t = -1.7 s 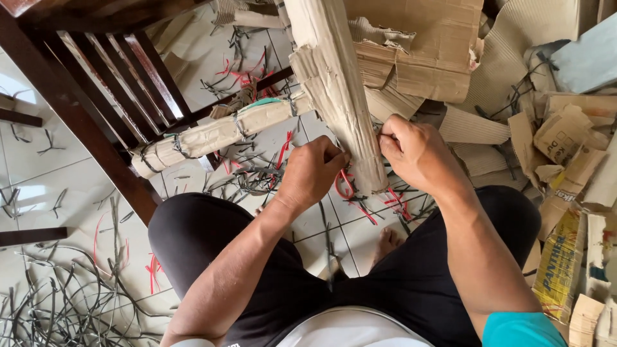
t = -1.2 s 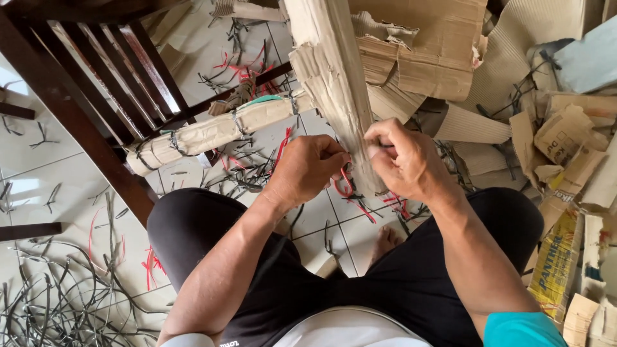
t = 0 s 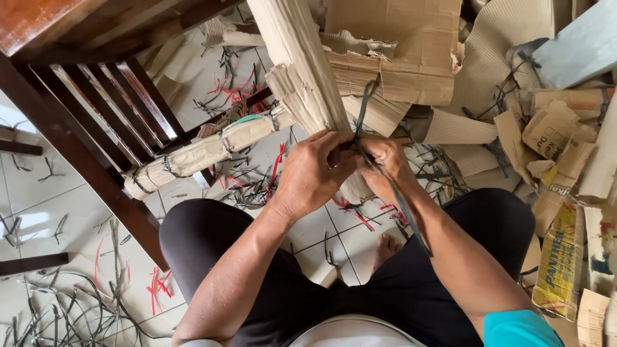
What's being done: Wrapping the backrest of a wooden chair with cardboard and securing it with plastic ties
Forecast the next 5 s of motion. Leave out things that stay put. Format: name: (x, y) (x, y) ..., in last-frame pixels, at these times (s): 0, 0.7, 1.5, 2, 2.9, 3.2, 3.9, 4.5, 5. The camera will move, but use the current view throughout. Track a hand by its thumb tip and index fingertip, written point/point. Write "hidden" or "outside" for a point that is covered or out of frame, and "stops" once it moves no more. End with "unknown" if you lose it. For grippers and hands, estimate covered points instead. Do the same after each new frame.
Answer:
black plastic tie strip: (364, 149) (325, 117) (340, 126) (353, 119) (342, 143) (347, 142) (367, 125) (358, 148) (356, 150)
left hand: (358, 161)/(353, 138) (265, 114)/(292, 124) (347, 157)/(346, 150) (347, 151)/(348, 150) (354, 160)/(359, 150) (354, 158)/(359, 154) (352, 157)/(359, 152) (353, 152)/(357, 149) (351, 150)/(354, 147)
right hand: (351, 159)/(350, 163) (343, 153)/(355, 167) (352, 143)/(356, 153) (371, 154)/(368, 141) (364, 148)/(361, 146) (367, 145)/(366, 137) (378, 135)/(376, 131) (361, 156)/(359, 139) (355, 150)/(357, 148)

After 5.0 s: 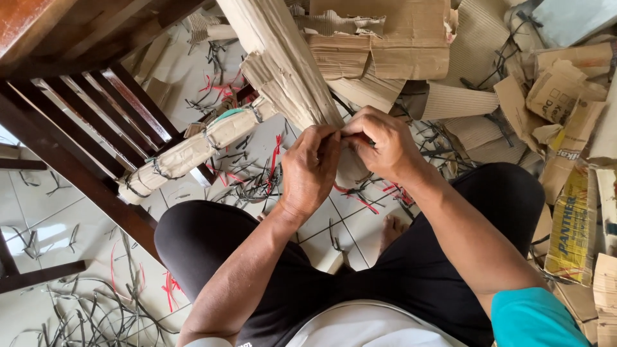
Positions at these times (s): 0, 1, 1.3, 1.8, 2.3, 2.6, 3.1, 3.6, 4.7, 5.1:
left hand: (336, 135)/(338, 132) (317, 128)/(310, 119) (362, 170)/(338, 143) (368, 165)/(347, 131) (340, 143)/(335, 131) (348, 146)/(334, 140) (338, 138)/(338, 140) (328, 144)/(332, 149) (342, 144)/(338, 152) (338, 140)/(337, 147)
right hand: (341, 135)/(343, 132) (346, 131)/(344, 138) (341, 135)/(345, 135) (340, 140)/(350, 134) (344, 136)/(348, 137) (342, 138)/(349, 138) (343, 135)/(348, 134) (348, 122)/(353, 124) (351, 118)/(359, 124) (360, 125)/(368, 133)

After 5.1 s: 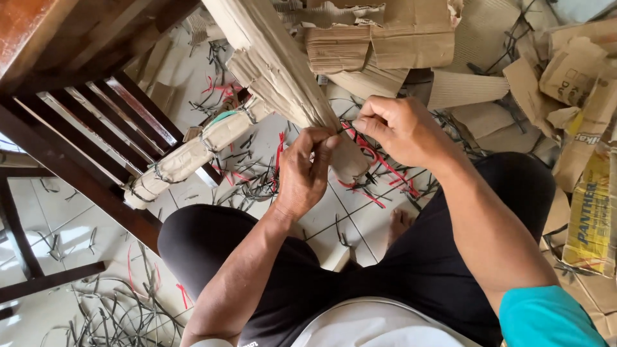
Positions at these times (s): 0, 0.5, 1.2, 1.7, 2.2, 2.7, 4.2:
black plastic tie strip: (342, 129) (348, 129) (348, 122) (354, 127) (362, 122) (357, 124) (349, 146)
left hand: (333, 140)/(333, 146) (340, 138)/(338, 143) (349, 133)/(347, 136) (344, 130)/(345, 135) (349, 133)/(351, 131) (345, 131)/(350, 125) (344, 140)/(325, 121)
right hand: (357, 122)/(365, 131) (359, 124)/(365, 133) (356, 121)/(361, 132) (360, 126)/(362, 146) (373, 126)/(376, 129) (367, 133)/(367, 134) (354, 124)/(356, 126)

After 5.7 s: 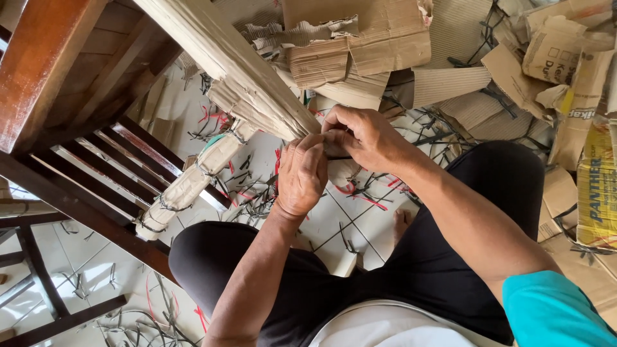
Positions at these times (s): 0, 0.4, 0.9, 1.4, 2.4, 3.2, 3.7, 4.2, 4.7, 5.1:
black plastic tie strip: (333, 154) (325, 145) (322, 150) (324, 150) (325, 158) (319, 163) (320, 162) (318, 150) stops
left hand: (322, 145)/(324, 144) (315, 156)/(308, 146) (338, 161)/(319, 177) (332, 160)/(320, 177) (313, 151)/(309, 172) (264, 123)/(288, 141) (260, 124)/(268, 127) (207, 192)/(213, 169) (200, 195)/(204, 174) (266, 176)/(275, 170)
right hand: (325, 137)/(324, 136) (333, 128)/(337, 127) (320, 131)/(330, 125) (319, 127)/(327, 124) (329, 126)/(330, 123) (311, 148)/(316, 139) (309, 140)/(311, 131) (322, 143)/(314, 132) (320, 138)/(316, 126) (344, 117)/(337, 112)

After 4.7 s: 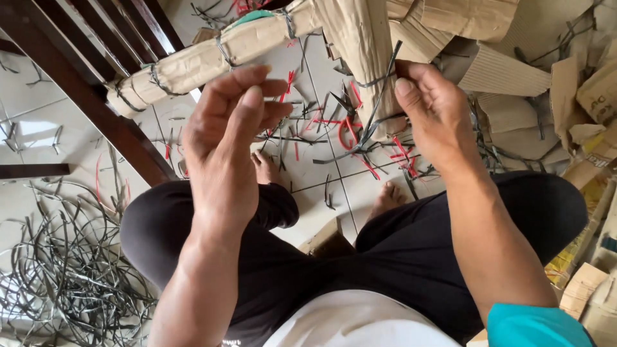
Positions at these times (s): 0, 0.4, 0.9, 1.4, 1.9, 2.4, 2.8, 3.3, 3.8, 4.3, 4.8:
black plastic tie strip: (380, 96) (380, 96) (383, 106) (375, 118) (380, 112) (384, 129) (383, 125) (362, 107) (396, 127) (400, 128) (403, 129)
red-handled scissors: (348, 127) (348, 127) hidden hidden hidden (384, 160) (442, 147) (441, 150) (409, 145) (405, 136) (408, 134)
left hand: (253, 97)/(261, 72) (320, 106)/(326, 103) (380, 123)/(368, 127) (371, 122)/(367, 127) (378, 122)/(365, 123) (377, 122)/(381, 128) (381, 117)/(385, 125) (358, 92)/(365, 103) (394, 119)/(391, 128) (399, 122)/(397, 130) (399, 124)/(396, 132)
right hand: (398, 86)/(394, 69) (429, 73)/(422, 63) (397, 92)/(397, 93) (374, 84)/(376, 86) (351, 118)/(356, 117) (371, 146)/(381, 139) (435, 142)/(450, 129) (433, 139)/(454, 114) (404, 143)/(420, 116) (396, 137)/(417, 112) (400, 139)/(417, 115)

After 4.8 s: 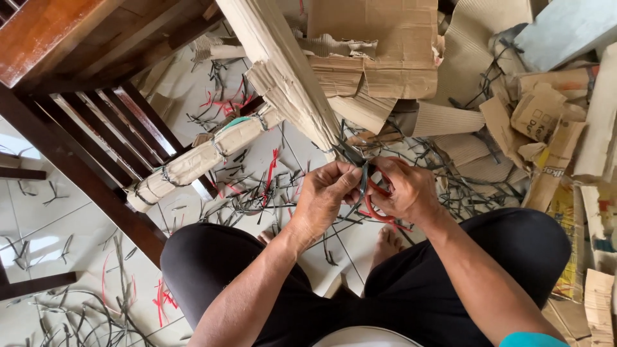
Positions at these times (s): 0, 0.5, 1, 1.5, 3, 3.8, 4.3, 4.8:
black plastic tie strip: (363, 175) (362, 180) (261, 124) (252, 126) (404, 59) (247, 135) (301, 142) (307, 143)
red-handled scissors: (370, 178) (375, 183) (367, 205) (354, 210) (341, 218) stops
left hand: (358, 172)/(359, 179) (358, 176)/(359, 181) (256, 132)/(256, 136) (241, 140)/(241, 143) (256, 180)/(262, 169) (240, 125)/(253, 134) (306, 136)/(302, 147) (298, 138)/(302, 146)
right hand: (365, 183)/(373, 162) (372, 182)/(373, 162) (365, 205)/(366, 197) (357, 215)/(360, 203) (385, 72)/(363, 77) (353, 157)/(356, 155) (318, 153)/(316, 153) (316, 147)/(313, 150)

